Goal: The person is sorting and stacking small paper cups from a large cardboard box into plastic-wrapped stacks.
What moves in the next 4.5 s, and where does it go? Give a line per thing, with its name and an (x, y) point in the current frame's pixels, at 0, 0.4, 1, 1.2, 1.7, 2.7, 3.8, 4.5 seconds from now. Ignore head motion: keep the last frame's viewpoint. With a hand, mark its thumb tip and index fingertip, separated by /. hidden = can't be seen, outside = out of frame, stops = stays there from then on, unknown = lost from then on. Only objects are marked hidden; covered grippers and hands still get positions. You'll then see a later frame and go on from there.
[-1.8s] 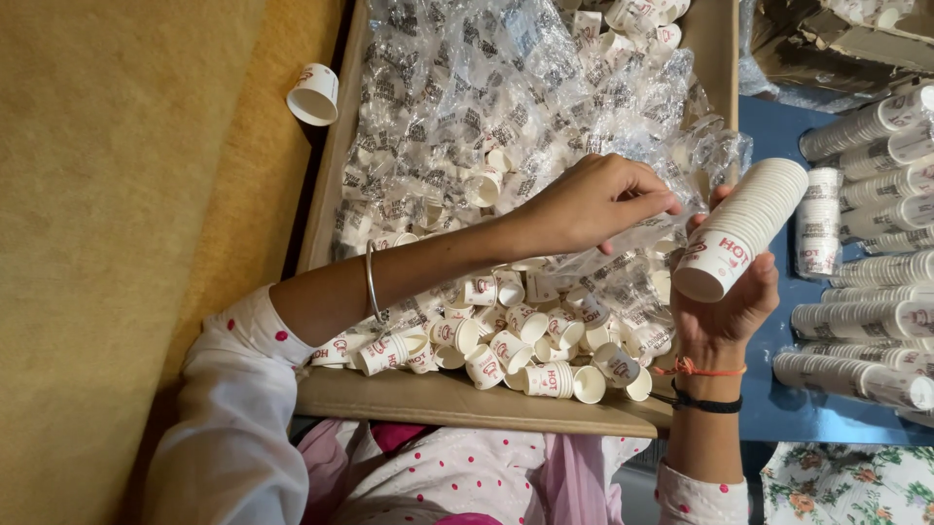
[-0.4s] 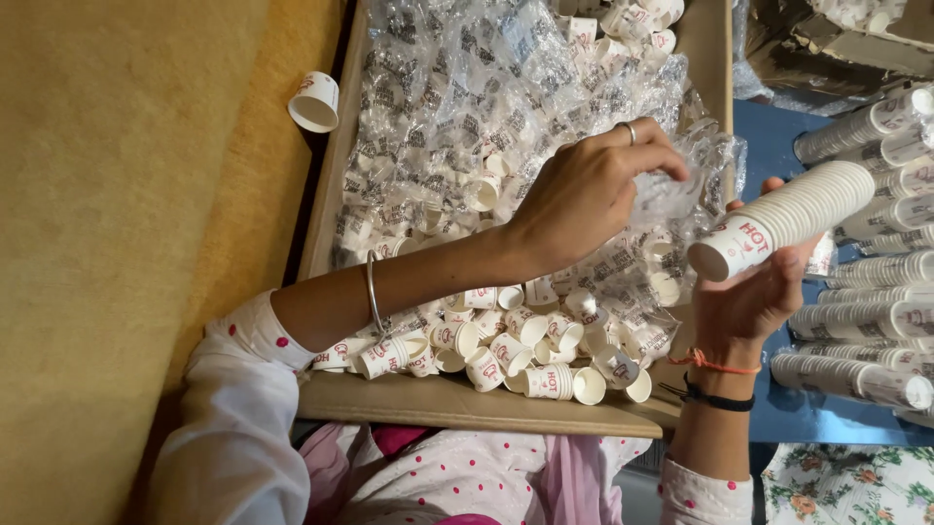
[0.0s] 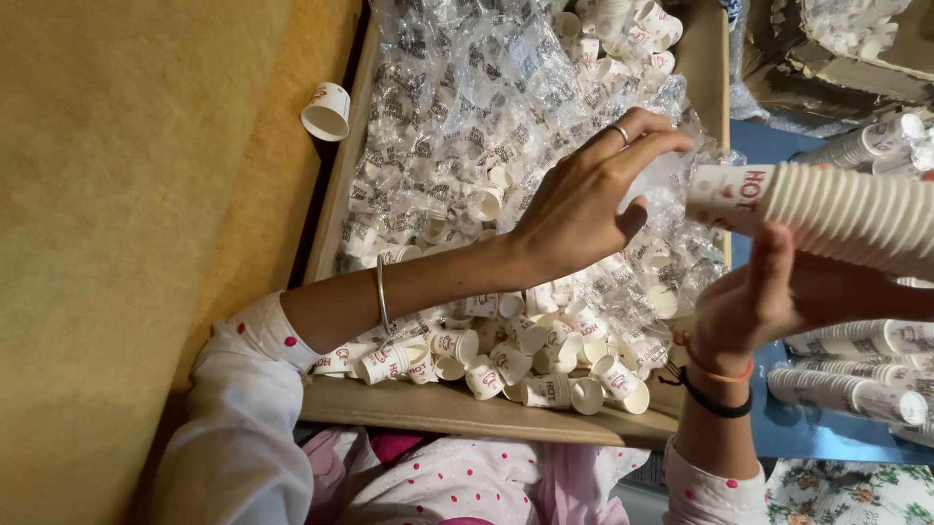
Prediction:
tall stack of paper cups: (817, 211) (746, 219) (614, 156) (605, 152) (654, 225) (594, 229) (807, 445) (824, 405)
clear printed plastic sleeve: (649, 187) (621, 198) (606, 151) (605, 152) (665, 228) (594, 229) (807, 445) (824, 405)
left hand: (632, 194)/(685, 147) (598, 192)/(667, 156) (605, 194)/(675, 162) (615, 218)/(689, 205) (670, 285)/(721, 154) (649, 169)/(634, 169) (626, 195)/(640, 178) (645, 222)/(659, 216)
right hand: (774, 235)/outside (672, 216)/(824, 284) (601, 202)/(623, 178) (592, 200)/(639, 156) (671, 226)/(672, 216) (684, 226)/(769, 199) (743, 423)/(766, 437) (761, 393)/(787, 411)

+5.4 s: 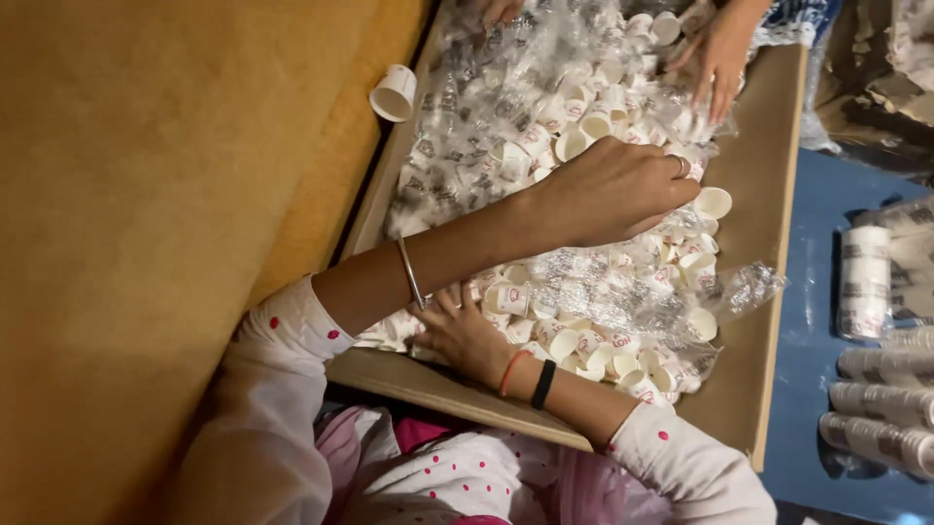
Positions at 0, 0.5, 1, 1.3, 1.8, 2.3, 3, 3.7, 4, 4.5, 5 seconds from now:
left hand: (657, 203)/(667, 192) (533, 249)/(528, 223) (524, 234)/(520, 227) (536, 263)/(539, 256) (538, 268)/(540, 251) (525, 275)/(525, 264) (525, 317)/(523, 308) (528, 337)/(532, 322) (527, 340)/(534, 325) (533, 353)/(542, 343) (564, 368)/(574, 361)
right hand: (436, 349)/(407, 340) (522, 335)/(487, 313) (459, 302)/(456, 282) (417, 312)/(420, 301) (444, 312)/(437, 308) (444, 310)/(437, 289) (465, 321)/(456, 304) (505, 386)/(491, 367) (511, 397)/(494, 376) (499, 420)/(478, 397) (457, 361)/(431, 330)

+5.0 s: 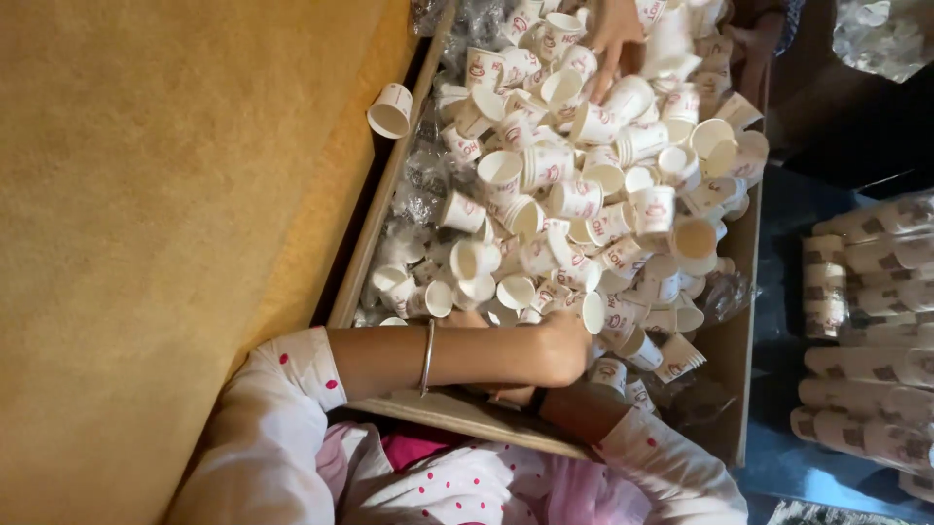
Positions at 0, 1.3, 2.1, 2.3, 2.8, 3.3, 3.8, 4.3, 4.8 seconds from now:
tall stack of paper cups: hidden (653, 246) (646, 240) (640, 226) (627, 254) (619, 355) (619, 355) (627, 254) (651, 217)
short stack of paper cups: hidden hidden hidden hidden hidden (613, 258) (583, 240) (718, 235) (678, 197)
left hand: (562, 377)/(571, 369) (688, 190)/(669, 232) (675, 202)/(631, 231) (668, 188)/(616, 226) (667, 217)/(614, 250) (657, 359)/(608, 343) (657, 362)/(626, 341) (659, 226)/(643, 238) (676, 208)/(674, 198)
right hand: (463, 375)/(436, 347) (774, 335)/(772, 317) (692, 243)/(698, 242) (619, 283)/(625, 257) (680, 262)/(704, 233) (658, 214)/(672, 185) (561, 268)/(559, 213) (751, 238)/(744, 208) (705, 258)/(692, 204)

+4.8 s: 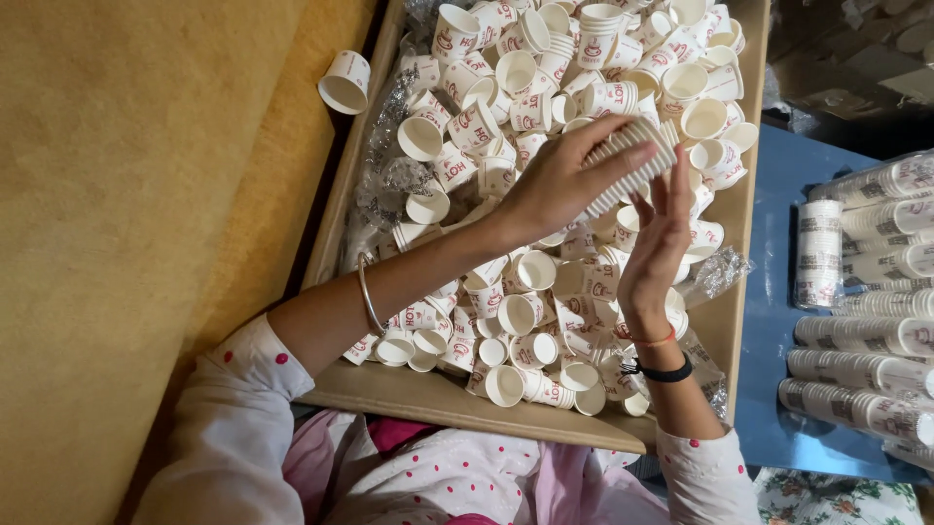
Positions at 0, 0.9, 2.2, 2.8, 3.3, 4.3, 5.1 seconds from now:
tall stack of paper cups: (620, 172) (589, 103) (578, 198) (602, 153) (603, 179) (590, 189) (597, 210)
short stack of paper cups: hidden hidden (655, 182) (653, 117) hidden hidden hidden
short stack of paper cups: hidden hidden hidden hidden hidden (702, 176) (660, 189)
left hand: (644, 159)/(650, 147) (608, 84)/(620, 62) (616, 185)/(619, 176) (627, 132)/(635, 106) (629, 162)/(638, 134) (626, 182)/(629, 147) (621, 178)/(619, 174)
right hand: (681, 220)/(672, 154) (483, 249)/(481, 233) (674, 201)/(663, 183) (500, 272)/(480, 250) (469, 274)/(468, 253) (741, 193)/(702, 187) (553, 247)/(683, 176)

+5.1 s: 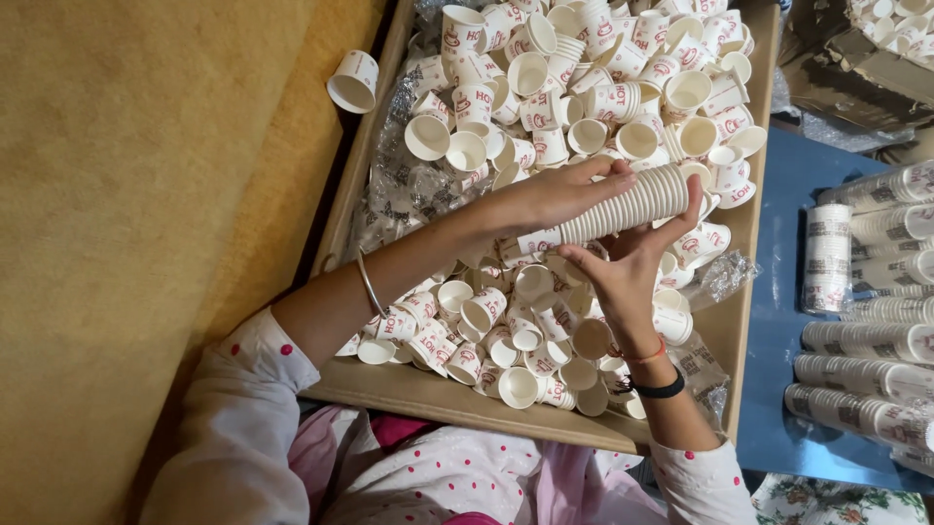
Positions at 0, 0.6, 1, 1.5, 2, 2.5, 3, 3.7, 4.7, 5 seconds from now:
tall stack of paper cups: (606, 210) (609, 219) (620, 207) (640, 206) (671, 206) (651, 211) (673, 202) (664, 207) stops
clear printed plastic sleeve: hidden hidden hidden (544, 224) (591, 197) (591, 181) (607, 190) (604, 184) (576, 213) (561, 230)
left hand: (630, 179)/(627, 175) (634, 184)/(608, 205) (490, 187)/(475, 162) (594, 148)/(618, 152) (603, 148)/(600, 120) (621, 187)/(620, 129) (630, 133)/(633, 120) (612, 127)/(633, 113) (607, 164)/(616, 175) (611, 182)/(614, 189)
right hand: (562, 247)/(692, 177) (549, 255)/(710, 185) (565, 228)/(723, 182) (625, 227)/(707, 173) (690, 230)/(682, 169) (659, 239)/(677, 166) (675, 224)/(716, 162) (663, 229)/(714, 167) (657, 237)/(706, 169) (663, 238)/(704, 166)

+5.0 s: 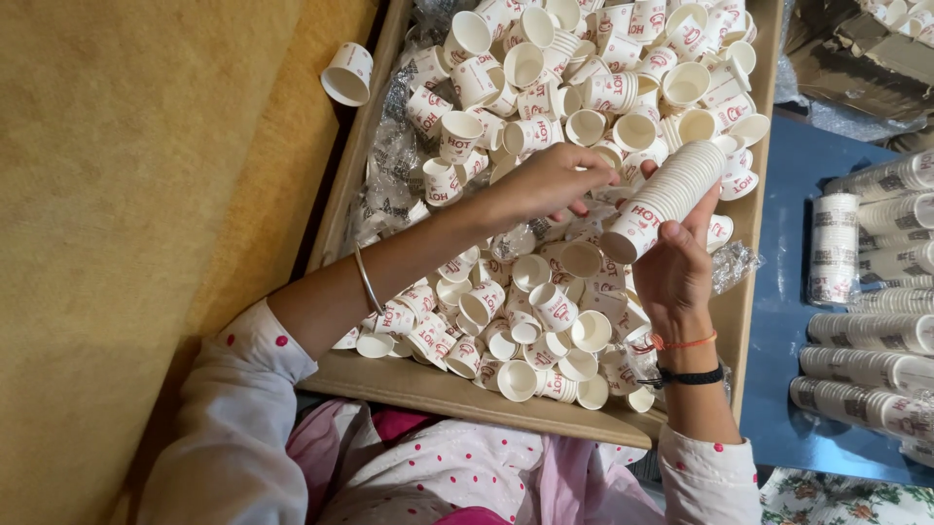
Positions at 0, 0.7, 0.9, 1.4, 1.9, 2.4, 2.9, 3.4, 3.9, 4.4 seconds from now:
tall stack of paper cups: (664, 200) (699, 194) (692, 195) (694, 196) (686, 197) (751, 220) (670, 199) (560, 170) (622, 220) (627, 211)
clear printed plastic sleeve: (562, 222) (585, 211) (585, 205) (586, 204) (593, 215) (608, 196) (601, 197) (556, 167) (634, 220) (635, 211)
left hand: (612, 173)/(615, 180) (607, 181)/(589, 159) (605, 167)/(586, 145) (603, 155)/(564, 159) (598, 197)/(598, 200) (598, 205)/(632, 170) (623, 227)/(674, 164) (630, 254)/(715, 215) (635, 253)/(682, 167) (602, 250)/(649, 165)
right hand: (664, 227)/(707, 155) (715, 217)/(720, 158) (711, 213)/(717, 156) (709, 216)/(719, 157) (697, 215)/(717, 154) (660, 226)/(859, 286) (641, 227)/(733, 221) (596, 229)/(607, 200) (675, 218)/(664, 193) (676, 213)/(740, 199)

